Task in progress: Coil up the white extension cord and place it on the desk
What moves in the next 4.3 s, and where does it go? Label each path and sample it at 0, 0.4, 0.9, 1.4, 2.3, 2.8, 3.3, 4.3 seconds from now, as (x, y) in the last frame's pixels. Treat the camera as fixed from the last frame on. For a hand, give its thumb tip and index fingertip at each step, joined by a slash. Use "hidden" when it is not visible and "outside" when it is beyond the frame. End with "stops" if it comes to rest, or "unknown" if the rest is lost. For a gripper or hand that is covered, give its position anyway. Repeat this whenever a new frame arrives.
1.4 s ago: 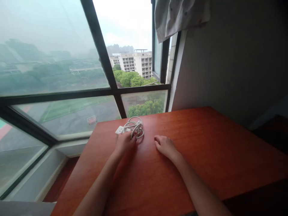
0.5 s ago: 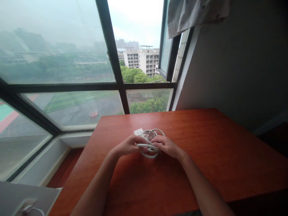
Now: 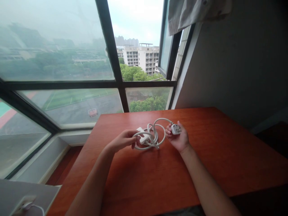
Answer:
white extension cord: (152, 135) (146, 132) (146, 132) (148, 134) (152, 134) (150, 136) (149, 138) (141, 133)
left hand: (142, 138)/(144, 140) (130, 124)/(132, 123) (133, 124)/(135, 124) (136, 125)/(139, 126) (142, 131)/(147, 125) (147, 138)/(152, 132) (141, 133)/(146, 129) (125, 122)/(127, 123)
right hand: (179, 121)/(170, 128) (173, 124)/(167, 121) (172, 128)/(166, 120) (160, 133)/(160, 123) (167, 127)/(166, 125) (140, 122)/(139, 121) (138, 129)/(139, 131) (162, 131)/(162, 135)

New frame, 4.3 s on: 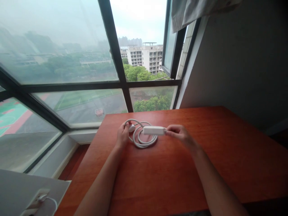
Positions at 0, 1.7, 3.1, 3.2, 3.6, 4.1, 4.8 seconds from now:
white extension cord: (144, 133) (149, 137) (153, 129) (152, 129) (154, 129) (155, 131) (156, 128)
left hand: (129, 122)/(132, 123) (149, 139)/(147, 143) (113, 118)/(112, 125) (112, 119)/(112, 125) (118, 117)/(119, 114) (163, 126)/(165, 123) (139, 109)/(137, 108)
right hand: (166, 132)/(166, 135) (179, 126)/(178, 131) (176, 124)/(173, 120) (175, 124)/(172, 120) (175, 123)/(173, 120) (172, 125)/(169, 122) (171, 125)/(169, 122)

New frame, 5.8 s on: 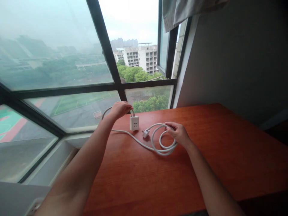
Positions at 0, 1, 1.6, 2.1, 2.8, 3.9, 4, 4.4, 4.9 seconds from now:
white extension cord: (143, 132) (144, 134) (143, 134) (142, 138) (142, 140) (143, 139) (143, 140) (143, 141) (142, 144)
left hand: (132, 109)/(131, 111) (123, 137)/(128, 137) (124, 148)/(124, 149) (126, 153)/(122, 159) (142, 137)/(144, 131) (141, 123)/(139, 129) (139, 124)/(137, 131) (145, 132)/(143, 138) (159, 137)/(160, 137)
right hand: (167, 129)/(163, 126) (169, 125)/(166, 123) (173, 123)/(171, 122) (171, 124)/(169, 123) (167, 128)/(164, 125) (171, 128)/(170, 131) (168, 132)/(168, 137) (162, 129)/(161, 134) (159, 133)/(157, 134)

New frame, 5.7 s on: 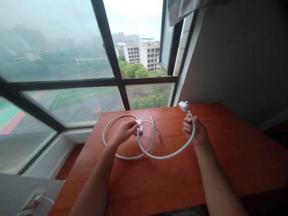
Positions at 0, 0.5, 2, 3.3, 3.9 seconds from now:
white extension cord: (145, 137) (141, 136) (133, 130) (146, 133) (145, 139)
left hand: (141, 127)/(140, 131) (143, 134)/(142, 138) (122, 117)/(128, 126) (124, 117)/(129, 109) (153, 136)/(160, 133)
right hand: (194, 116)/(187, 119) (198, 108)/(199, 106) (154, 121)/(153, 115) (181, 133)/(179, 132) (175, 127)/(172, 127)

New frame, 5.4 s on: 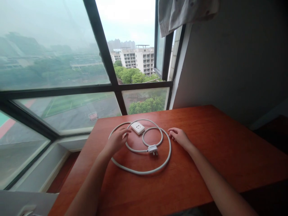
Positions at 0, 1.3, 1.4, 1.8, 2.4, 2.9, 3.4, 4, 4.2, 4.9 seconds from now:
white extension cord: (140, 145) (141, 144) (141, 144) (140, 143) (141, 142) (143, 140) (145, 139) (145, 139) (145, 139) (140, 140)
left hand: (128, 134)/(131, 132) (140, 152)/(140, 152) (140, 153)/(139, 154) (140, 136)/(139, 141) (141, 133)/(138, 139) (143, 134)/(141, 142) (145, 123)/(145, 126) (144, 120)/(146, 120) (142, 118)/(144, 120) (121, 121)/(122, 124)
right hand: (171, 132)/(168, 131) (166, 130)/(164, 129) (166, 130)/(164, 129) (166, 129)/(164, 127) (161, 130)/(159, 127) (166, 123)/(164, 120) (152, 135)/(151, 124) (147, 140)/(145, 126) (145, 143)/(142, 128) (161, 132)/(159, 131)

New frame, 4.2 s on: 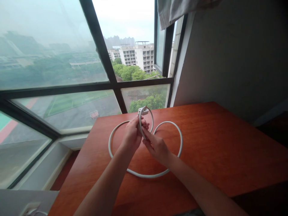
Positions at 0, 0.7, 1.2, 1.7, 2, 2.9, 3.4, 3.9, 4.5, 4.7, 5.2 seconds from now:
white extension cord: (145, 138) (140, 139) (141, 139) (143, 143) (142, 145) (136, 139) (120, 130) (123, 129) (125, 129) (126, 128) (149, 140)
left hand: (141, 116)/(143, 118) (120, 120)/(121, 123) (131, 121)/(132, 127) (146, 125)/(147, 131) (150, 125)/(151, 129) (126, 123)/(122, 125) (86, 119)/(81, 123) (91, 119)/(87, 123) (86, 118)/(92, 124) (89, 118)/(92, 125) (140, 171)/(134, 169)
right hand: (145, 142)/(142, 127) (161, 131)/(160, 129) (172, 119)/(165, 117) (155, 134)/(155, 132) (147, 137)/(150, 138) (143, 142)/(145, 148) (150, 149)/(151, 150) (158, 129)/(159, 134) (158, 129)/(158, 132) (158, 129)/(159, 132) (160, 129)/(161, 134)

